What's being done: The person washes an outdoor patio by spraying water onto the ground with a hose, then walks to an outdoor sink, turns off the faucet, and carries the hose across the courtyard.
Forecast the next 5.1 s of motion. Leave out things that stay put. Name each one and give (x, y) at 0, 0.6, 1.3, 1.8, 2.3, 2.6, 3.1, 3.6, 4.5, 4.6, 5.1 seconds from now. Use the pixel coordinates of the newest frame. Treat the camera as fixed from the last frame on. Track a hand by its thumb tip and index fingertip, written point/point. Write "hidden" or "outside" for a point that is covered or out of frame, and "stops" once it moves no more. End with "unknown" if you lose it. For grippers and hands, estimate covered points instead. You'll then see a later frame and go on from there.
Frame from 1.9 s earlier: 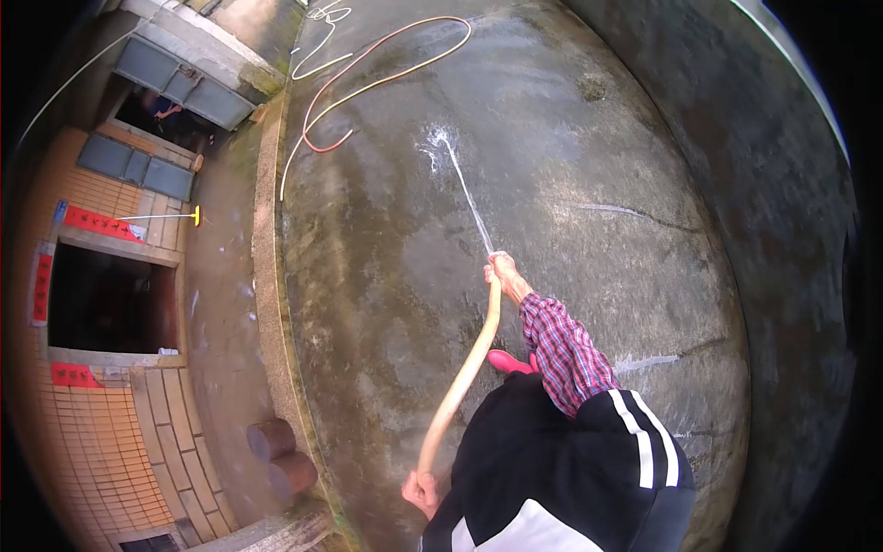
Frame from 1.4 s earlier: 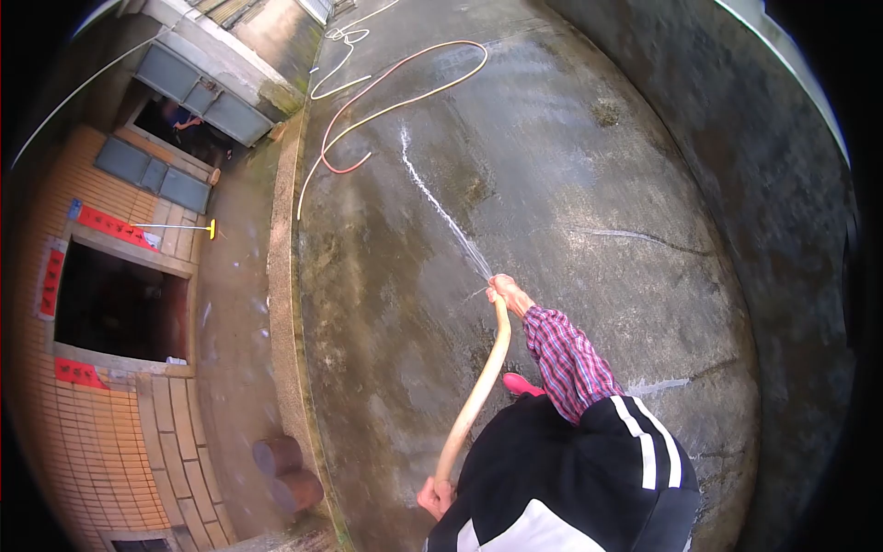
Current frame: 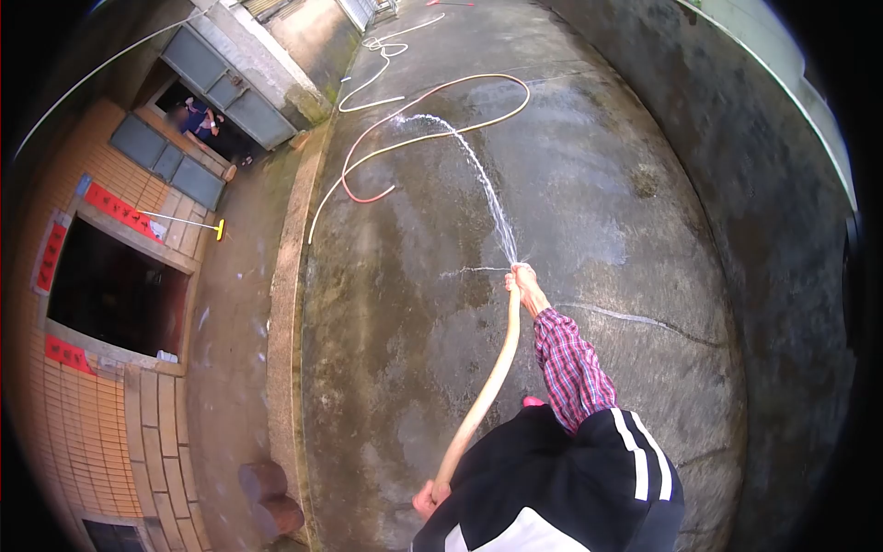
beige garden hose: (490, 389) (495, 387) (453, 419) (449, 442) (429, 487) (434, 495) (468, 510) outside outside outside outside
left hand: (447, 485)/(440, 495) (454, 481)/(445, 498) (437, 512)/(439, 526) (425, 528)/(426, 542) outside outside outside outside outside outside outside
right hand: (515, 267)/(515, 266) (508, 272)/(508, 271) (448, 315)/(447, 316) (465, 337)/(465, 337) (422, 393)/(423, 396) (429, 385)/(430, 386) (433, 400)/(433, 402) (418, 494)/(418, 495) (526, 484)/(526, 486) (524, 477)/(524, 478) (549, 447)/(549, 445)

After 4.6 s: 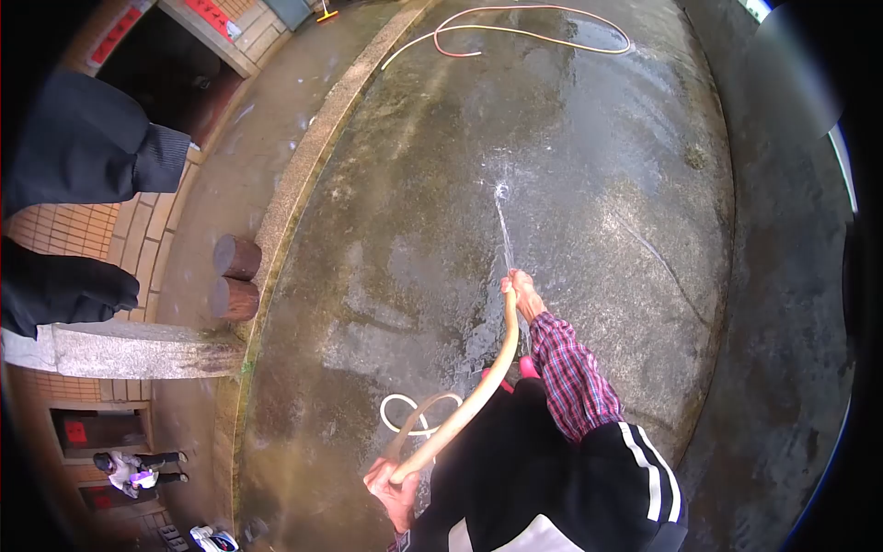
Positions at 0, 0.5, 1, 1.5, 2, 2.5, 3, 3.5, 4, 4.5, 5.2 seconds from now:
beige garden hose: (483, 391) (530, 367) (553, 368) (491, 434) (438, 460) (456, 481) (454, 509) (443, 513) outside outside outside
left hand: (417, 473)/(403, 475) (474, 464)/(456, 467) (494, 463)/(477, 464) (433, 524)/(417, 523) (347, 514)/(344, 518) (365, 540)/outside outside outside outside outside outside
right hand: (514, 274)/(514, 275) (557, 228)/(556, 228) (587, 232)/(588, 231) (513, 290)/(510, 293) (494, 332)/(492, 335) (494, 358)/(495, 359) (466, 386)/(468, 386) (484, 393)/(489, 397) (396, 457)/(397, 460) (457, 462)/(463, 463) (405, 482)/(406, 486)

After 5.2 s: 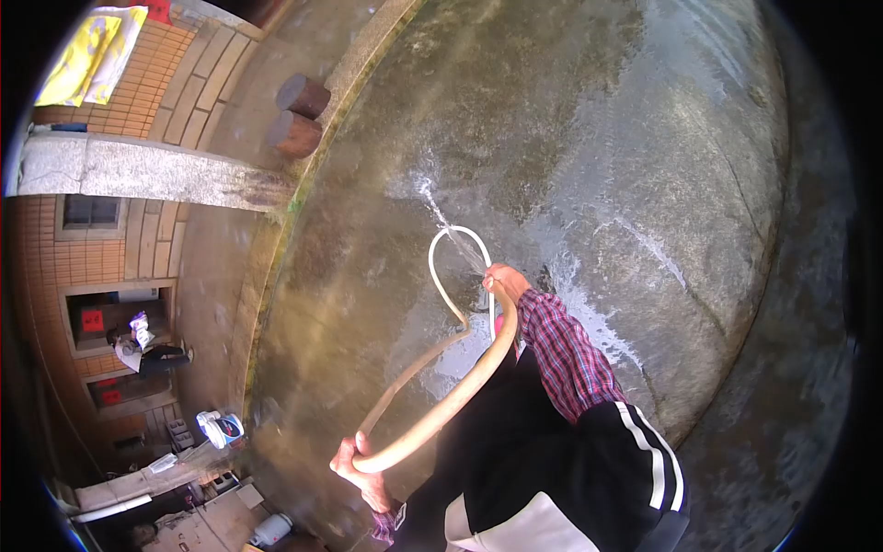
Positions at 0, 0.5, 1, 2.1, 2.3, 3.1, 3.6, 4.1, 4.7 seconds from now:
beige garden hose: (469, 385) (487, 373) (461, 390) (483, 443) (474, 439) (456, 390) (517, 331) (575, 286) (571, 115)
left hand: (359, 433)/(363, 450) (358, 376)/(354, 392) (357, 368)/(351, 379) (381, 440)/(374, 445) (366, 432)/(360, 437) (339, 406)/(338, 417) (385, 351)/(382, 365) (458, 273)/(446, 288) (452, 99)/(445, 108)
right hand: (487, 273)/(488, 278) (590, 282)/(587, 289) (573, 329)/(577, 333) (599, 384)/(591, 387) (613, 363)/(608, 364) (595, 279)/(594, 280) (629, 228)/(628, 227) (670, 199)/(666, 201) (657, 92)/(658, 92)

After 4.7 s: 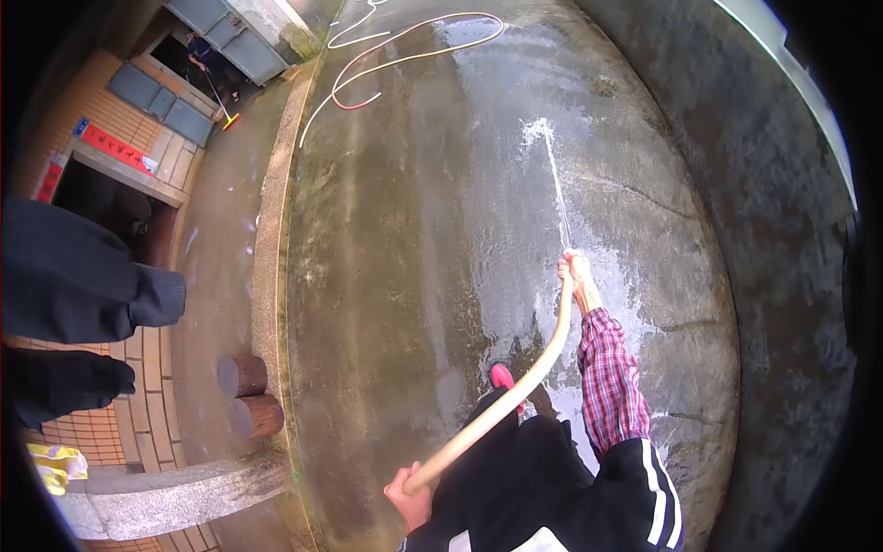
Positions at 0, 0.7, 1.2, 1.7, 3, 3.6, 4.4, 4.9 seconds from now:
beige garden hose: (516, 393) (442, 258) (410, 194) (359, 152) (317, 97) (317, 93) (323, 106) (322, 111)
left hand: (417, 468)/(417, 478) (364, 351)/(366, 358) (339, 260)/(342, 262) (303, 214)/(304, 219) (283, 127)/(284, 132) (286, 125)/(287, 128) (295, 135)/(295, 137) (295, 137)/(296, 138)
right hand: (566, 253)/(567, 254) (484, 162)/(485, 162) (438, 134)/(439, 133) (385, 99)/(385, 98) (329, 71)/(329, 71) (336, 64)/(337, 63) (340, 81)/(339, 80) (332, 91)/(332, 92)

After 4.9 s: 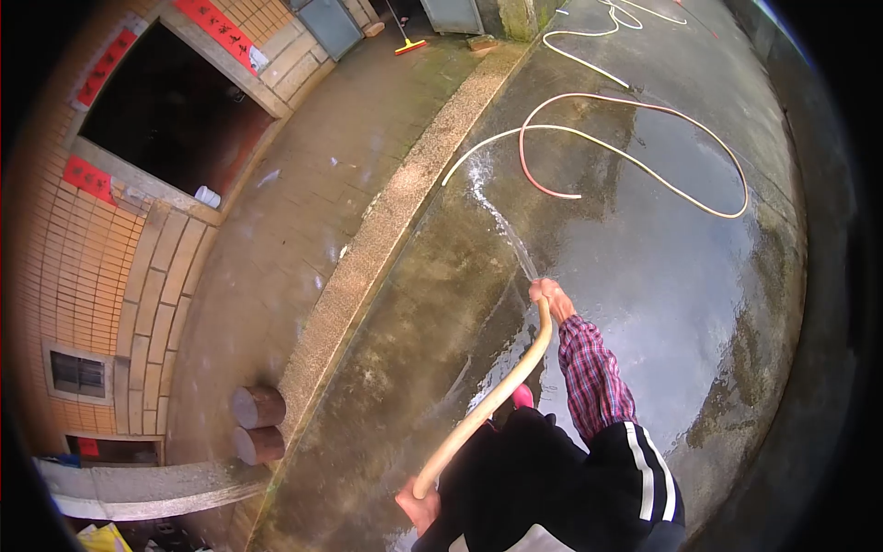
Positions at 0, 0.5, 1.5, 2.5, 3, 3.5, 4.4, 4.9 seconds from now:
beige garden hose: (497, 395) (499, 383) (514, 356) (499, 374) (491, 394) (469, 416) (454, 453) (482, 465)
left hand: (426, 482)/(426, 486) (427, 471)/(428, 474) (425, 461)/(425, 464) (422, 464)/(421, 466) (423, 477)/(424, 481) (414, 493)/(417, 496) (375, 496)/(376, 498) (382, 493)/(378, 494)
right hand: (538, 277)/(537, 278) (546, 262)/(546, 261) (575, 230)/(578, 229) (574, 270)/(574, 269) (539, 294)/(537, 296) (509, 312)/(510, 314) (574, 379)/(570, 382) (600, 411)/(600, 410)

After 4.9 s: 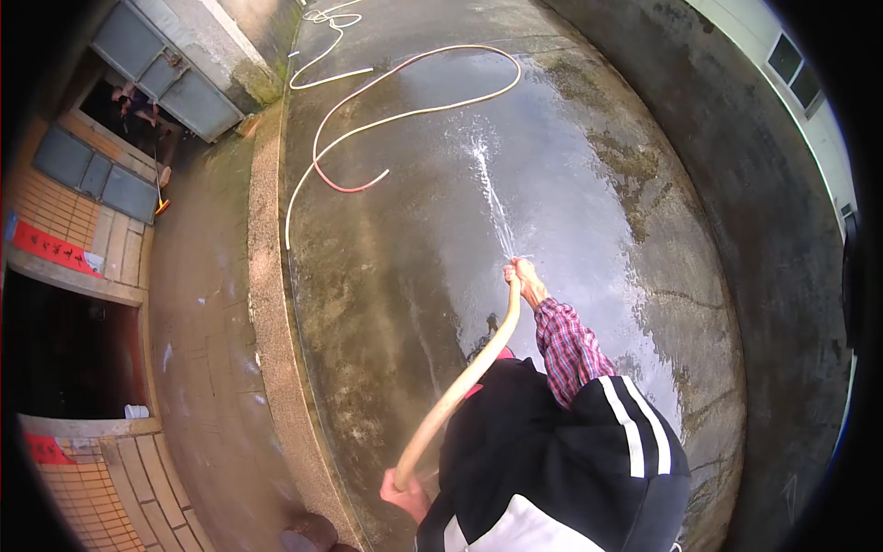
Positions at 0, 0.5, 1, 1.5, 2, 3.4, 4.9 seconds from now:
beige garden hose: (466, 378) (483, 345) (538, 357) (573, 439) (620, 487) (640, 551) outside
left hand: (409, 471)/(408, 474) (416, 417)/(411, 424) (455, 364)/(446, 368) (510, 386)/(498, 385) (617, 416)/(607, 413) (701, 505)/(698, 496) outside
right hand: (518, 264)/(517, 264) (578, 298)/(577, 299) (609, 418)/(604, 419) (598, 503)/(597, 503) (604, 525)/(602, 524) outside outside

